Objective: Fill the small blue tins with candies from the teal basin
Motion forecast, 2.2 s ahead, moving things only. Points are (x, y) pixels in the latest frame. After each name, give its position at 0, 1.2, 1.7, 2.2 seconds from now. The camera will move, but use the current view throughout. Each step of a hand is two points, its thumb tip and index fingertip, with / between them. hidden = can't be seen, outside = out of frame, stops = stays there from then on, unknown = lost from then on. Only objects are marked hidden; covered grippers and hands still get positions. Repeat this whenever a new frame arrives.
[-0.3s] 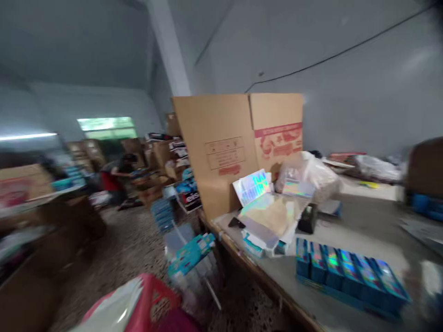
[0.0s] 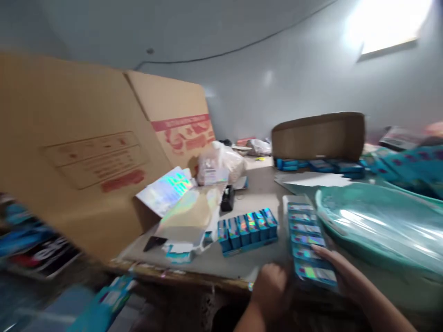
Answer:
plastic-wrapped pack of blue tins: (308, 242) (393, 200) outside hidden
right hand: (310, 245)/(301, 236) (431, 227)/(401, 184) unknown

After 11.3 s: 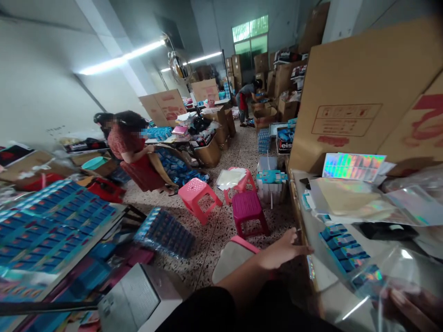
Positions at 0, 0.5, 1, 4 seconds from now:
clear plastic sleeve: hidden (365, 285) (351, 279) (308, 208)
left hand: (318, 256)/(301, 230) (335, 280)/(331, 283) (310, 231)/(308, 224) (291, 204)/(287, 212)

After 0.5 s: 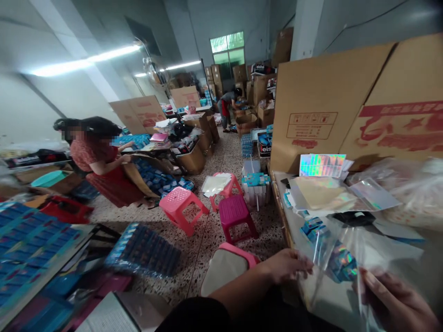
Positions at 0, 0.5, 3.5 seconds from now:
clear plastic sleeve: (337, 267) (326, 264) (286, 204)
left hand: (314, 267)/(311, 271) (290, 226)/(289, 220) (271, 202)/(269, 210)

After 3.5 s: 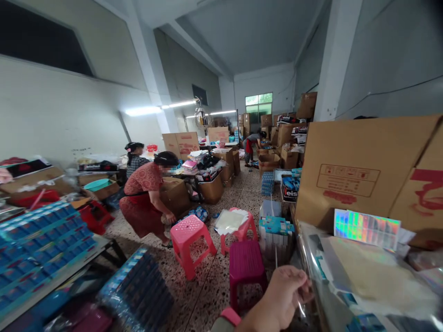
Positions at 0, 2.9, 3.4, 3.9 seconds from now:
clear plastic sleeve: (329, 281) (371, 321) (367, 326) outside
left hand: (307, 273)/(302, 282) (338, 319)/(327, 311) outside (366, 328)/outside

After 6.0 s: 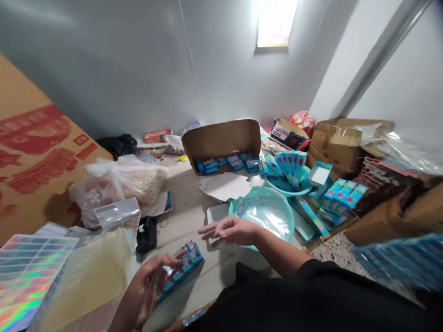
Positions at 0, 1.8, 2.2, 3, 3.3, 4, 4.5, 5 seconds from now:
row of six blue tins: hidden hidden (173, 302) (173, 302) (173, 302) (178, 297) (221, 288) (236, 281)
clear plastic sleeve: (232, 254) (235, 263) (182, 257) (107, 311) outside outside (132, 292) (162, 273)
right hand: (222, 235)/(217, 236) (251, 247)/(253, 248) (207, 252)/(209, 252) (112, 317)/(121, 315) (187, 263)/(186, 255) (208, 307)/(203, 268) (246, 315)/(243, 278) (261, 281)/(248, 298)

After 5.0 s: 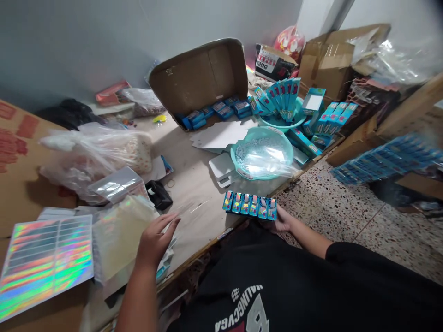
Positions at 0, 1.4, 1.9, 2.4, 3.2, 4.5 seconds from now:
row of six blue tins: (250, 206) hidden hidden (205, 208) (200, 209) (183, 189)
clear plastic sleeve: (188, 212) (182, 201) (168, 191) (150, 201) (131, 188) (39, 104)
left hand: (178, 221)/(179, 217) (171, 216)/(173, 203) (155, 209)/(159, 196) (159, 202)/(164, 198) (147, 189)/(157, 190) (119, 170)/(99, 153)

